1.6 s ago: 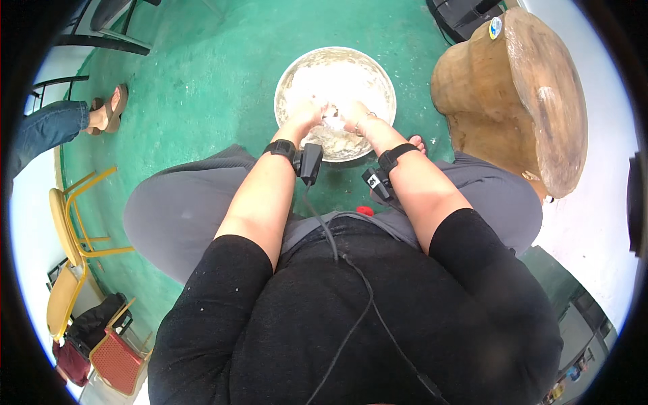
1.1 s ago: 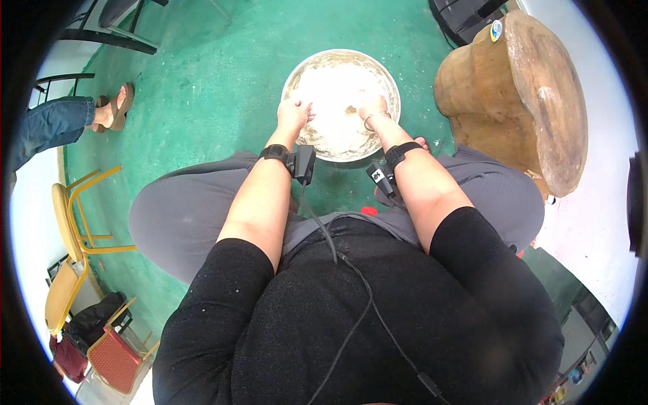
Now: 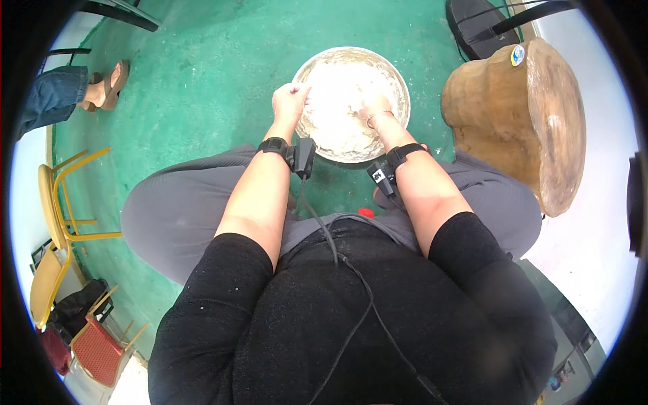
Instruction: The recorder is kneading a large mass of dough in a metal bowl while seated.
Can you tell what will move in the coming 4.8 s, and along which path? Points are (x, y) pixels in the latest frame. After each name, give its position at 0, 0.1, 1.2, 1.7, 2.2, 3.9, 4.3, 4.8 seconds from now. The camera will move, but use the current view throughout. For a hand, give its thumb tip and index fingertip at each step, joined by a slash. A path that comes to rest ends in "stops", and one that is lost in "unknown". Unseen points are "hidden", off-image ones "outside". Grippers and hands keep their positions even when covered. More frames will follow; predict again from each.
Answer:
left hand: (307, 87)/(307, 92) (308, 89)/(306, 92) (327, 99)/(331, 107) (359, 98)/(366, 93) (368, 108)/(375, 104) (325, 85)/(346, 92) (304, 79)/(327, 82) (306, 76)/(333, 75)

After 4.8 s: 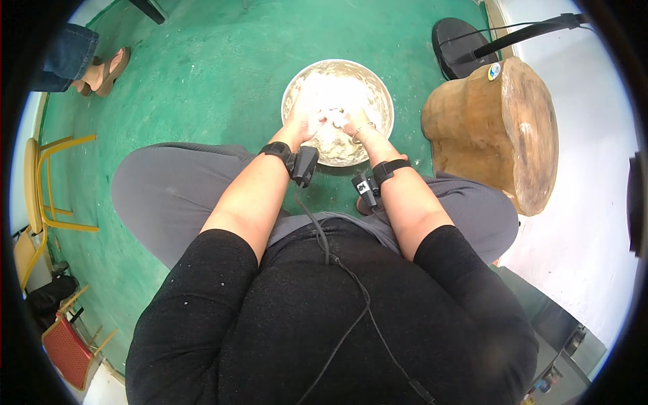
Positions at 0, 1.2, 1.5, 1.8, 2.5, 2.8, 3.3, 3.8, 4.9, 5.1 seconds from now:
mass of white dough: (335, 112) (337, 116) (334, 114) (333, 113) (335, 116) (336, 117) (337, 119) (343, 125) stops
left hand: (304, 81)/(326, 85) (296, 99)/(294, 93) (304, 102)/(301, 100) (307, 92)/(303, 87) (289, 95)/(286, 79) (292, 96)/(287, 83) (291, 97)/(287, 86) (298, 104)/(292, 91) (296, 106)/(287, 97) (294, 106)/(286, 96)
right hand: (331, 113)/(332, 107) (342, 139)/(343, 136) (337, 135)/(339, 130) (341, 129)/(343, 126) (392, 112)/(368, 121) (400, 113)/(380, 126) (377, 122)/(358, 125) (358, 159)/(362, 151) (370, 140)/(371, 140) (367, 137)/(370, 134)

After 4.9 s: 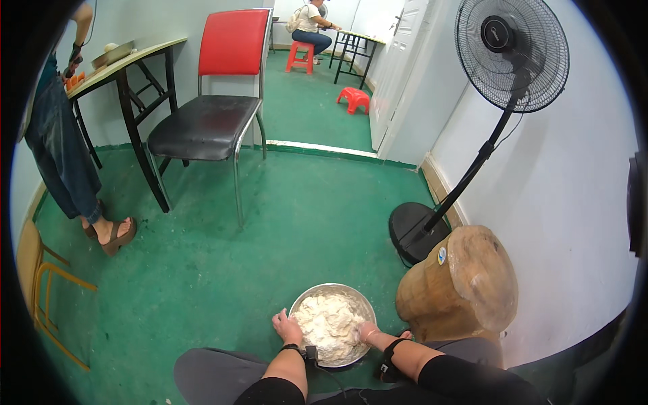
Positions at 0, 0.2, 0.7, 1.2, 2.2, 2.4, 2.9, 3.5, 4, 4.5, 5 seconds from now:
round metal bowl: (332, 325) (331, 326) (329, 326) (318, 324) (324, 324) (326, 321) stops
mass of white dough: (329, 325) (326, 327) (319, 328) (307, 323) (310, 320) (315, 316) (322, 318) (320, 326) (322, 331) (324, 320) (326, 327)
left hand: (292, 319)/(283, 312) (290, 319)/(282, 311) (290, 331)/(280, 317) (286, 345)/(271, 335) (288, 345)/(283, 344) (288, 335)/(286, 335) (313, 326)/(314, 321) (287, 313)/(283, 308) (286, 311)/(284, 306) (286, 310)/(285, 309) (288, 315)/(286, 313)
right hand: (356, 334)/(357, 333) (353, 332)/(354, 328) (337, 334)/(342, 331) (321, 328)/(326, 323) (318, 339)/(319, 335) (327, 330)/(327, 328) (331, 338)/(330, 333) (323, 301)/(324, 295) (314, 311)/(313, 309) (332, 343)/(334, 341) (319, 335)/(323, 331)

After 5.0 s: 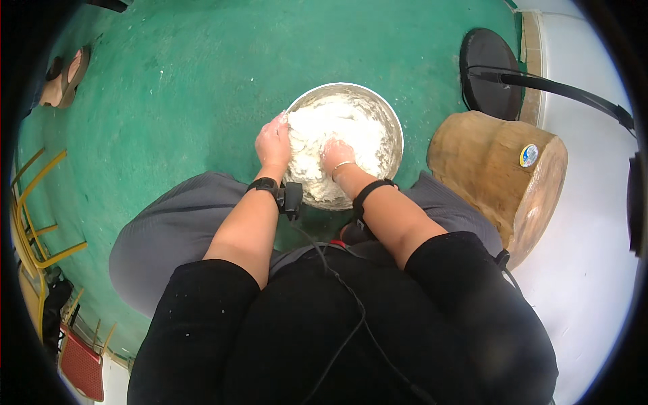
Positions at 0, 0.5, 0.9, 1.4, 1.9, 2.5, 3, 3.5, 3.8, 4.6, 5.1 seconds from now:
round metal bowl: (341, 146) (330, 148) (334, 144) (341, 151) (344, 147) (342, 145) (337, 144) (358, 146) (341, 144) (342, 148) (339, 150)
mass of white dough: (335, 141) (323, 145) (331, 138) (334, 149) (342, 146) (340, 144) (327, 137) (335, 125) (327, 136) (336, 141) (331, 142)
left hand: (284, 122)/(283, 116) (271, 122)/(271, 115) (275, 136)/(275, 129) (281, 131)/(285, 127) (286, 128)/(287, 126) (287, 128)/(285, 121) (278, 138)/(276, 138) (305, 163)/(300, 168) (290, 147)/(283, 137) (312, 145)/(306, 141) (302, 147)/(296, 143)
right hand: (322, 153)/(329, 146) (330, 145)/(329, 133) (304, 125)/(307, 115) (344, 167)/(337, 144) (324, 174)/(326, 174) (327, 172)/(328, 168) (343, 147)/(360, 133) (366, 125)/(371, 121) (360, 130)/(362, 126) (356, 164)/(358, 157) (360, 153)/(361, 147)

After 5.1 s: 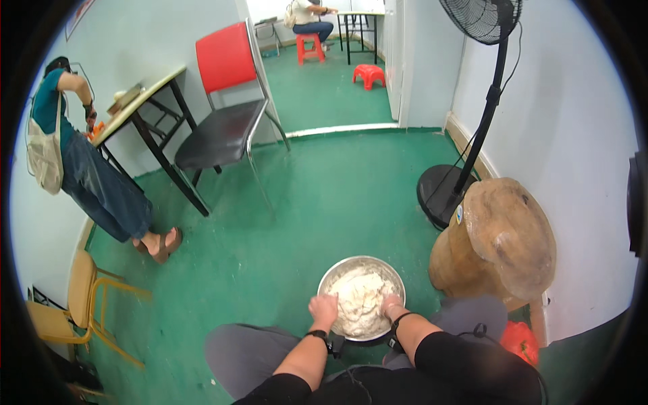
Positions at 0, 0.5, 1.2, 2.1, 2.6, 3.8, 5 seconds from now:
left hand: (334, 301)/(331, 300) (316, 299)/(315, 300) (321, 294)/(324, 302) (322, 295)/(323, 304) (322, 291)/(324, 300) (325, 284)/(326, 293) (327, 285)/(324, 294)
right hand: (383, 301)/(385, 298) (360, 297)/(360, 290) (350, 297)/(355, 300) (374, 282)/(378, 282) (358, 309)/(355, 295) (374, 323)/(372, 320) (363, 302)/(356, 296)

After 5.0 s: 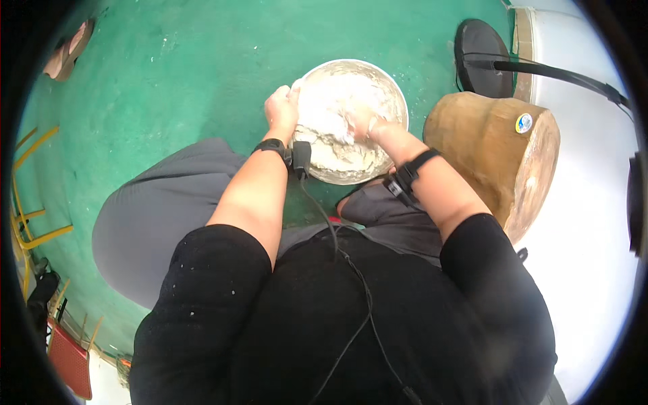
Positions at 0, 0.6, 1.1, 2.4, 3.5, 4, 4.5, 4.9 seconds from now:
round metal bowl: (348, 122) (349, 122) (352, 120) (351, 115) (355, 114) (341, 110) (346, 110) (352, 114)
mass of white dough: (340, 119) (343, 119) (345, 118) (344, 111) (352, 111) (333, 112) (339, 108) (345, 112)
left hand: (299, 87)/(290, 99) (297, 85)/(285, 102) (299, 85)/(293, 97) (298, 82)/(297, 77) (298, 97)/(293, 88) (281, 94)/(279, 88) (287, 88)/(287, 86) (298, 85)/(296, 82)
right hand: (341, 127)/(333, 114) (344, 153)/(333, 144) (337, 120)/(337, 114) (355, 162)/(350, 137) (329, 124)/(329, 119) (322, 95)/(324, 79) (309, 94)/(311, 77) (355, 149)/(351, 130)

